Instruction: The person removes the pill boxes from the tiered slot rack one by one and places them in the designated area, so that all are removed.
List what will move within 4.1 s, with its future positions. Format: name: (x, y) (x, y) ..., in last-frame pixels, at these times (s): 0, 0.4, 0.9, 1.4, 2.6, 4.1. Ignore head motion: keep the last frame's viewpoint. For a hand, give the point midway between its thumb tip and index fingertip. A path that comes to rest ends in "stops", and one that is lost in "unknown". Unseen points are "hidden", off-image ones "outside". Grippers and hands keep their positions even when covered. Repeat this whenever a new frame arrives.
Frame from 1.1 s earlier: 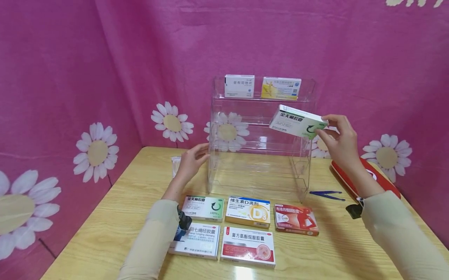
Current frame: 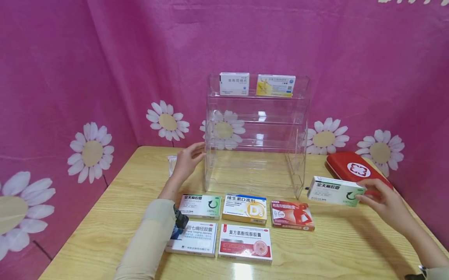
green and white pill box: (337, 192) (343, 210) (340, 216) (339, 218) stops
right hand: (355, 190) (358, 204) (352, 205) (350, 209) (317, 128) (288, 83)

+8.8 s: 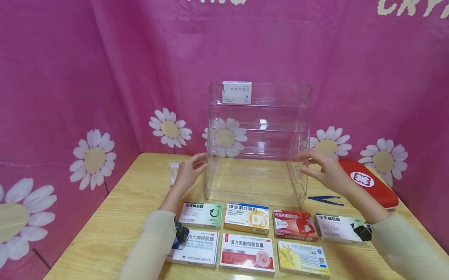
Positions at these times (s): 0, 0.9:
right hand: (297, 163) (255, 92)

